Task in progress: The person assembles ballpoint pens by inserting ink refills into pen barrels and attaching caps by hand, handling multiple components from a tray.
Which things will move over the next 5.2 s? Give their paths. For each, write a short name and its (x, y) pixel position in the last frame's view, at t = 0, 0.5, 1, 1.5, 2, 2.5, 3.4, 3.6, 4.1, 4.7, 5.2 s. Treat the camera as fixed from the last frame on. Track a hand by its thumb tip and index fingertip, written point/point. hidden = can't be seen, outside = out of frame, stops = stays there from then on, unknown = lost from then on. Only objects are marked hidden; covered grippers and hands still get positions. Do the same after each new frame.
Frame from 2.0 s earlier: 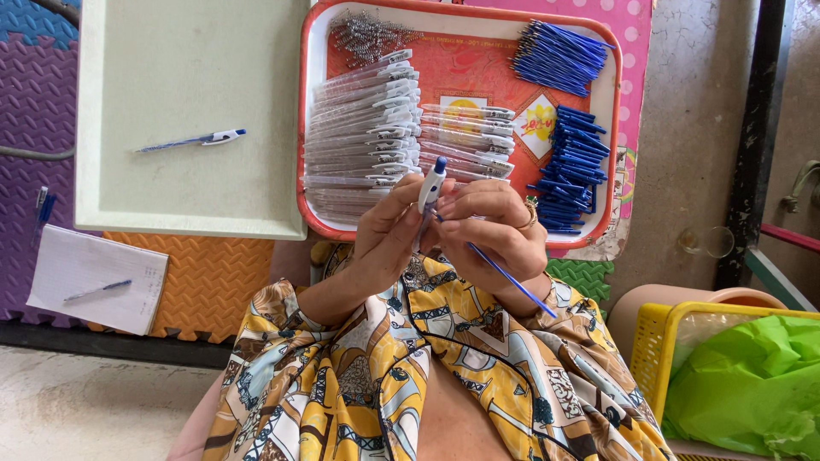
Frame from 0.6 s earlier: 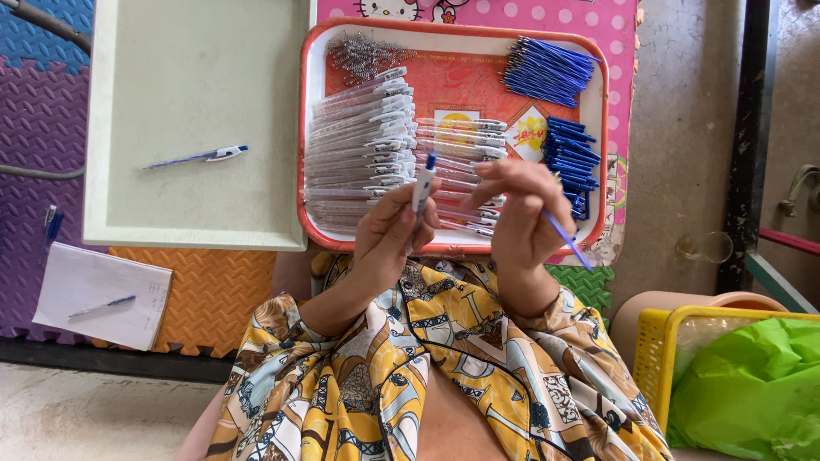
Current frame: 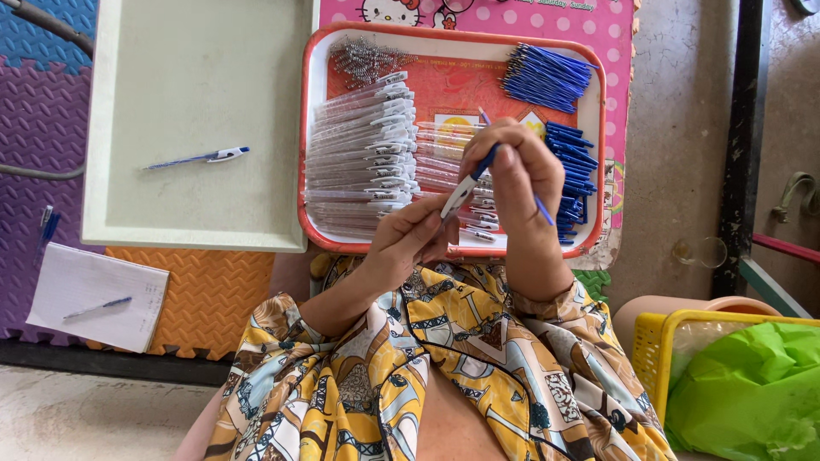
blue ink refill: (519, 173) (594, 167) (618, 201) (595, 185) (585, 168) (482, 193) (456, 224) (458, 222) (488, 220) (578, 113) (580, 64)
clear pen barrel with white clip: (451, 207) (451, 212) (425, 203) (431, 208) (433, 205) (399, 175) (357, 138) (360, 138) (413, 168) (392, 63) (370, 39)
blue pen plunger: (483, 163) (546, 142) (575, 182) hidden hidden hidden hidden hidden hidden hidden hidden
blue ink refill: hidden hidden hidden hidden hidden hidden (402, 192) (407, 196) (441, 187) (554, 97) hidden
left hand: (434, 220)/(460, 197) (447, 227)/(470, 199) (420, 214)/(441, 183) (426, 219)/(446, 190) (428, 222)/(443, 191) (394, 221)/(399, 160) (362, 133)/(369, 137) (367, 134)/(370, 139) (425, 181)/(424, 166) (403, 72)/(397, 59) (366, 53)/(362, 39)
right hand: (501, 164)/(475, 165) (580, 123)/(549, 127) (590, 187)/(591, 180) (524, 191)/(538, 175) (530, 188)/(548, 166) (452, 172)/(442, 171) (418, 213)/(404, 185) (423, 206)/(408, 176) (448, 198)/(434, 182) (554, 94)/(546, 94) (570, 52)/(561, 38)

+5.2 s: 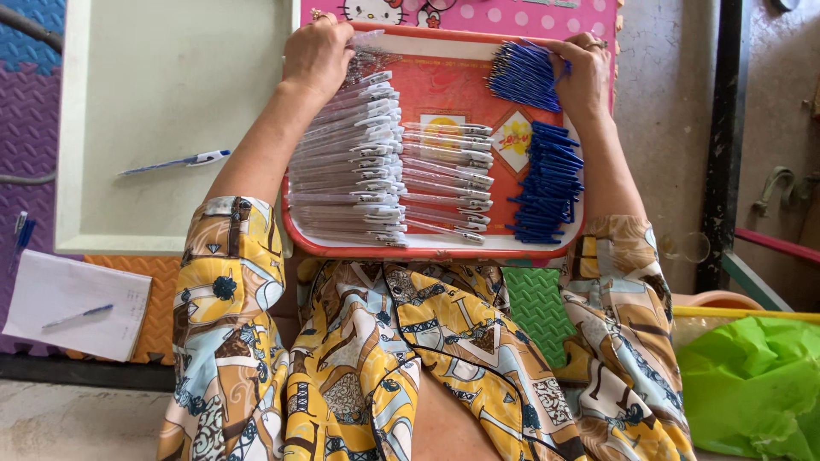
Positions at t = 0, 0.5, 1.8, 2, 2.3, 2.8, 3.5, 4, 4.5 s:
blue ink refill: (565, 67) (491, 114) (502, 187) (503, 194) (504, 199) (515, 211) (528, 216) (530, 224) (586, 232)
clear pen barrel with white clip: (355, 38) (397, 57) hidden hidden hidden hidden hidden hidden hidden
blue and white ballpoint pen: (176, 163) (176, 163) (176, 163) (176, 163) (198, 163) (199, 144) (21, 103) hidden hidden
clear pen barrel with white clip: hidden hidden hidden hidden hidden hidden hidden (82, 135) (272, 201)
left hand: (351, 52)/(347, 38) (404, 38)/(401, 40) (307, 184)/(313, 165) (217, 173)/(210, 124) (227, 165)/(229, 148) (229, 153)/(236, 137) (52, 117)/(51, 115) (146, 131)/(142, 95) (315, 199)/(318, 175)
right hand: (556, 54)/(547, 40) (442, 97)/(434, 73) (476, 179)/(471, 163) (478, 185)/(471, 168) (480, 189)/(473, 173) (489, 200)/(484, 183) (505, 206)/(495, 186) (503, 214)/(498, 193) (545, 224)/(518, 213)

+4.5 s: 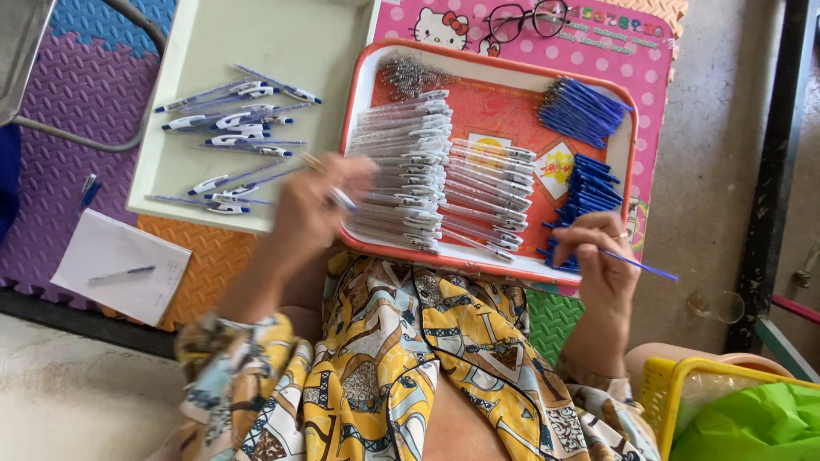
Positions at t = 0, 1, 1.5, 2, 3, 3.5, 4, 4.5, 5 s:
blue ink refill: (625, 260) (572, 249) (564, 264) (524, 279) (523, 288) (503, 296) (520, 216) (527, 199) (568, 198)
clear pen barrel with white clip: (333, 192) (457, 222) (457, 233) (459, 234) (454, 241) (449, 233) (465, 236) (458, 224) (449, 217)
blue pen plunger: (351, 206) (460, 186) (467, 198) (469, 208) (463, 216) (457, 205) (490, 216) (488, 195) (507, 174)
left hand: (371, 196)/(378, 174) (462, 228)/(469, 173) (446, 235)/(473, 193) (442, 236)/(469, 201) (440, 246)/(463, 211) (437, 236)/(456, 199) (453, 245)/(467, 223) (452, 234)/(467, 210) (447, 229)/(461, 193)
right hand: (585, 248)/(558, 235) (527, 231)/(537, 233) (497, 253)/(516, 254) (465, 247)/(473, 252) (467, 249)/(474, 256) (461, 243)/(461, 253) (479, 226)/(485, 207) (501, 179)/(480, 186) (543, 171)/(520, 170)

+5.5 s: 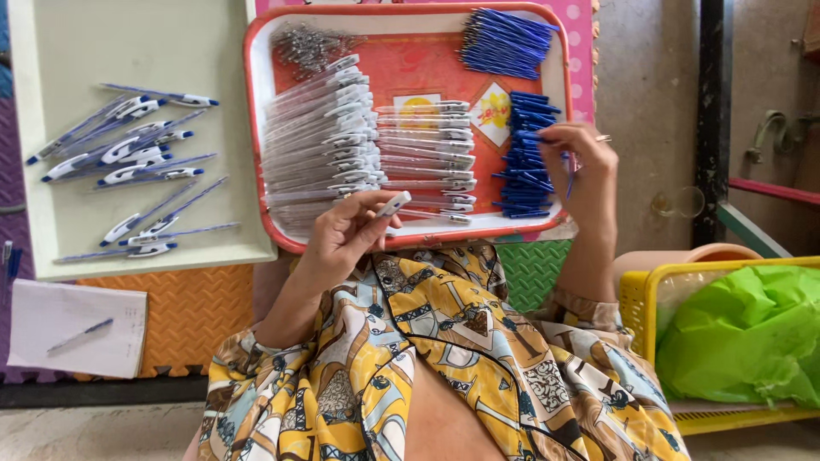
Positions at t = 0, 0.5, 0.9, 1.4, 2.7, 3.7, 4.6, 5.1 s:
blue ink refill: (570, 169) (588, 144) (593, 139) (489, 183) (486, 187) (539, 100) (448, 158) (461, 103)
clear pen barrel with white clip: (382, 213) (382, 209) (380, 200) (387, 185) (252, 189) (303, 48) (356, 131) (410, 102)
blue ink refill: hidden hidden hidden hidden (440, 167) (511, 75) hidden hidden
left hand: (386, 221)/(398, 193) (385, 219)/(395, 194) (391, 208)/(393, 185) (379, 203)/(383, 169) (214, 164)/(255, 156) (308, 65)/(313, 77) (363, 121)/(355, 122) (94, 171)/(34, 150)
right hand: (545, 142)/(542, 135) (564, 135)/(561, 127) (563, 130)/(562, 118) (440, 176)/(442, 162) (450, 170)/(445, 165) (526, 78)/(507, 78) (402, 155)/(391, 130) (442, 95)/(432, 90)

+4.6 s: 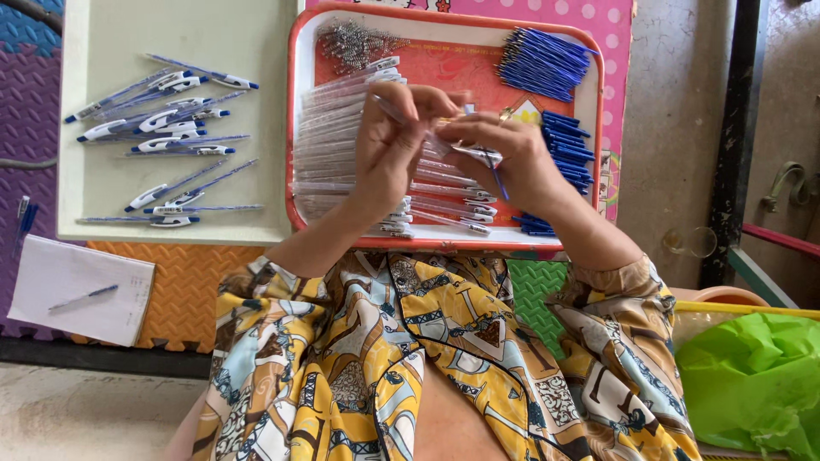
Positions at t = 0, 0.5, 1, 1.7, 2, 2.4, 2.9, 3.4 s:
blue ink refill: (492, 166) (500, 115) (491, 117) (575, 163) (630, 181) (496, 196) (478, 184) (553, 214)
clear pen barrel with white clip: (416, 128) (452, 108) stops
blue and white ballpoint pen: (115, 95) (115, 95) (115, 95) (108, 96) (173, 93) (365, 181) (421, 197) (417, 195)
left hand: (421, 119)/(415, 120) (149, 137)/(97, 109) (145, 127)/(150, 102) (129, 97)/(141, 77) (185, 98)/(170, 63) (361, 189)/(315, 164) (415, 202)/(428, 181) (417, 220)/(434, 194)
right hand: (446, 158)/(440, 132) (482, 105)/(473, 100) (471, 109)/(463, 95) (548, 137)/(524, 127) (588, 168)/(592, 158) (465, 217)/(435, 222) (455, 196)/(445, 193) (482, 227)/(491, 219)

